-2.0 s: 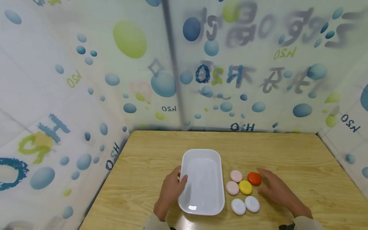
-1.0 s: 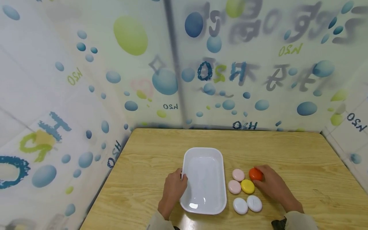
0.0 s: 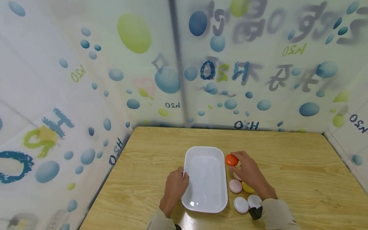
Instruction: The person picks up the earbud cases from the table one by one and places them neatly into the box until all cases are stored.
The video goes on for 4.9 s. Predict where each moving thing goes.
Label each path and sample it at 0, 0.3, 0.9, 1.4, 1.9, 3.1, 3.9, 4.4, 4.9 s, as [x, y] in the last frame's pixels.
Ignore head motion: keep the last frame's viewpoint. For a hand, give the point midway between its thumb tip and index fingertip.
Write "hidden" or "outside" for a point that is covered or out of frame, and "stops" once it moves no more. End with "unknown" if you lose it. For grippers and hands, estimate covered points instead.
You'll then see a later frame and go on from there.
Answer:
red-orange earbud case: [232, 160] [222, 160] [211, 163] [207, 167] [205, 169] [213, 161] stops
right hand: [228, 161] [218, 161] [207, 165] [203, 168] [201, 171] [224, 159] [233, 168] [234, 172] [235, 174]

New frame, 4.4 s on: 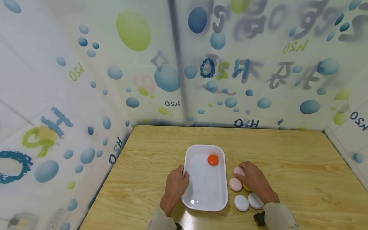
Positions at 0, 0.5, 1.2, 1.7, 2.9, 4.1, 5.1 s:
pink earbud case: [239, 172] [239, 172] [239, 171] [237, 165] [220, 161] [206, 170] [204, 173]
right hand: [234, 171] [235, 172] [234, 172] [232, 165] [215, 162] [201, 172] [201, 172]

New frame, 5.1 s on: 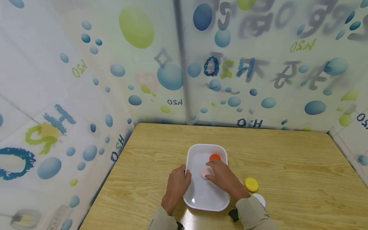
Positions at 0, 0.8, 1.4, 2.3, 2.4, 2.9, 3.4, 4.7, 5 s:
yellow earbud case: [251, 185] [251, 185] [251, 185] [251, 184] [251, 184] [251, 184] [252, 184] [230, 166] [224, 167]
right hand: [203, 172] [225, 165] [240, 174] [244, 184] [244, 184] [244, 185] [245, 184] [224, 166] [217, 167]

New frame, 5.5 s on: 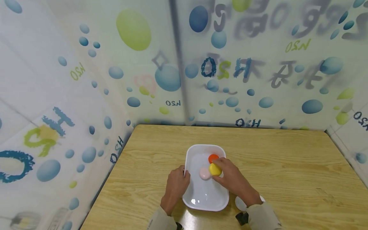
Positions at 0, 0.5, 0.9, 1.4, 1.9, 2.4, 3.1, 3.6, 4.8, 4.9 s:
yellow earbud case: [216, 169] [209, 174] [206, 177] [205, 180] [204, 186] stops
right hand: [209, 170] [203, 175] [201, 178] [200, 180] [198, 181] [202, 175] [220, 169] [228, 174] [230, 187] [230, 187]

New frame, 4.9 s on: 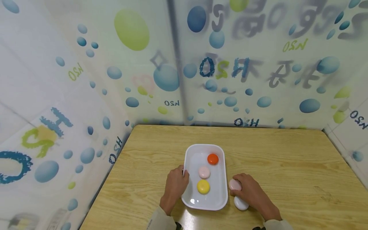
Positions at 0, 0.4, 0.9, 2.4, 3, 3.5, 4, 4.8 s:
pink earbud case: [235, 185] [235, 185] [237, 177] [218, 167] [213, 169] [209, 171] [208, 171] hidden
right hand: [229, 186] [229, 185] [231, 176] [212, 168] [206, 170] [202, 173] [202, 174] [204, 171]

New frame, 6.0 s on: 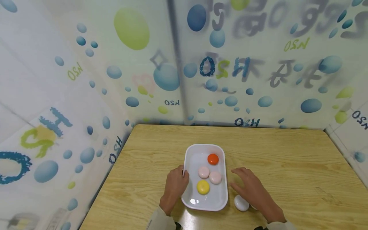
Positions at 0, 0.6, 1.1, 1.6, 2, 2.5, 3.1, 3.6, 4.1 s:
white earbud case: [241, 203] [241, 203] [241, 202] [241, 202] [240, 199] [238, 179] [226, 162] [215, 161] [213, 161]
right hand: [228, 178] [233, 195] [234, 202] [236, 204] [234, 200] [234, 180] [222, 164] [211, 163] [208, 162]

